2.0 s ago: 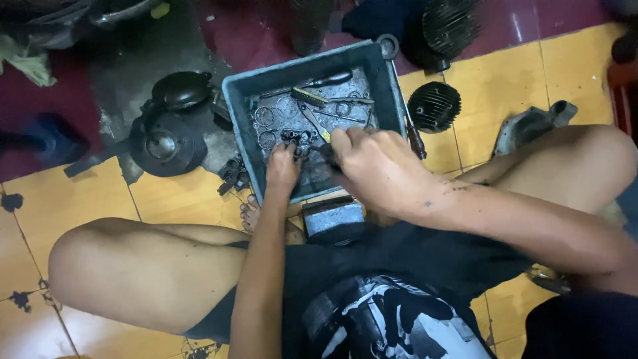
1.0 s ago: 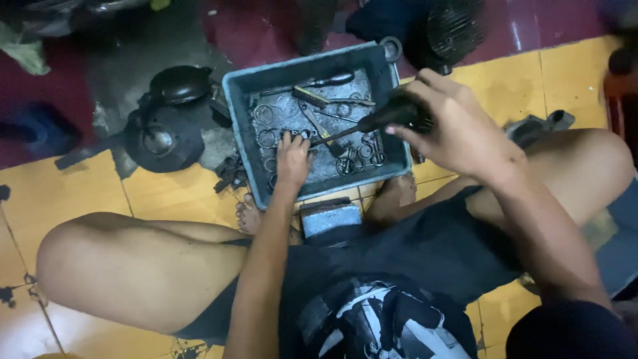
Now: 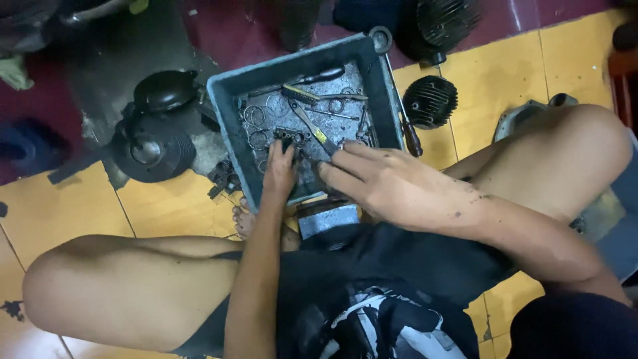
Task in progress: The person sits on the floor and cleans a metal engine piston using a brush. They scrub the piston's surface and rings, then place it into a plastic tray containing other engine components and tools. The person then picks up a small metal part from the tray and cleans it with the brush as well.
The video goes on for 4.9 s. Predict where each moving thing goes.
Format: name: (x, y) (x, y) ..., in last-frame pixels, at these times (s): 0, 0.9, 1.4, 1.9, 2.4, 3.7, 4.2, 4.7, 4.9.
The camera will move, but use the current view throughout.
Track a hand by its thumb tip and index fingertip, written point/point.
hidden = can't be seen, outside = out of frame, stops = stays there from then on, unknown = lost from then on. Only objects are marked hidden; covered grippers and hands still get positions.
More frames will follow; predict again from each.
black-handled screwdriver with metal end cap: (327, 168) (333, 162) (337, 146) (335, 135) (338, 136) (331, 158) (333, 160) (335, 163) (331, 169)
left hand: (294, 162)/(294, 144) (297, 164)/(290, 147) (304, 158)/(285, 141) (295, 149)/(299, 141) (300, 147)/(301, 144) (301, 153)/(301, 145) stops
right hand: (352, 179)/(324, 172) (340, 183)/(342, 163) (352, 172)/(336, 134) (350, 151)/(335, 115) (357, 155)/(342, 121) (343, 175)/(324, 149) (344, 177)/(326, 153) (347, 178)/(329, 155) (340, 186)/(327, 162)

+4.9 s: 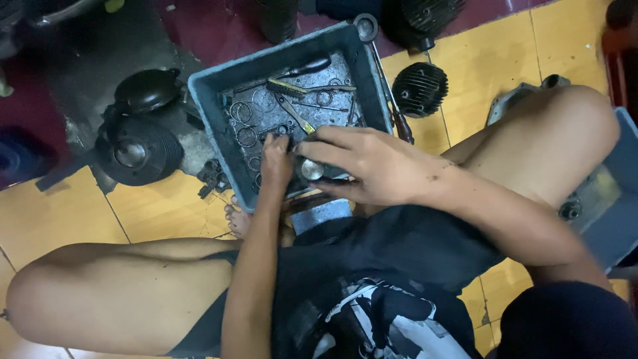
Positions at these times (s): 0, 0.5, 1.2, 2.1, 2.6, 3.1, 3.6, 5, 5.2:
black-handled screwdriver with metal end cap: (309, 167) (292, 172) (312, 144) (326, 128) (324, 126) (319, 130) hidden (295, 155) (296, 151)
left hand: (295, 150)/(290, 145) (284, 161)/(279, 148) (292, 161)/(278, 143) (295, 151)/(284, 140) (292, 148)/(289, 143) (291, 143)/(289, 136) (289, 143)/(286, 136) (293, 157)/(283, 146) (293, 158)/(283, 144)
right hand: (320, 183)/(304, 159) (324, 181)/(297, 180) (334, 175)/(314, 159) (340, 142)/(323, 116) (338, 139)/(322, 111) (326, 144)/(314, 117) (295, 181)/(277, 164) (306, 159)/(308, 158) (315, 160)/(315, 157)

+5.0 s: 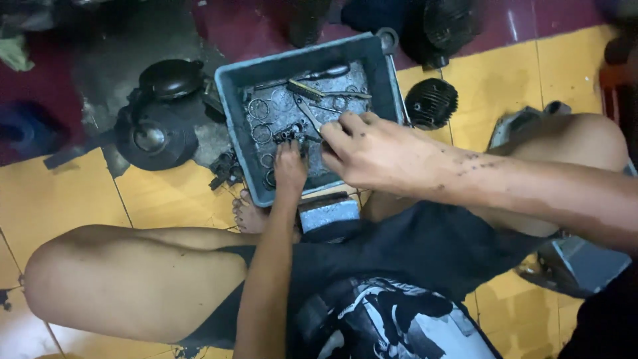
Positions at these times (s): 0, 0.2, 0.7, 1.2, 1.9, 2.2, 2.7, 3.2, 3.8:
black-handled screwdriver with metal end cap: (327, 148) (329, 144) (331, 147) (328, 123) (327, 139) (337, 111) (325, 138) (323, 118) (327, 124)
right hand: (337, 152)/(339, 152) (346, 154)/(346, 151) (350, 156)/(339, 150) (310, 125)/(307, 94) (300, 130)/(320, 144) (308, 114)/(321, 109) (304, 143)/(326, 122) (334, 122)/(323, 97) (333, 134)/(327, 103)

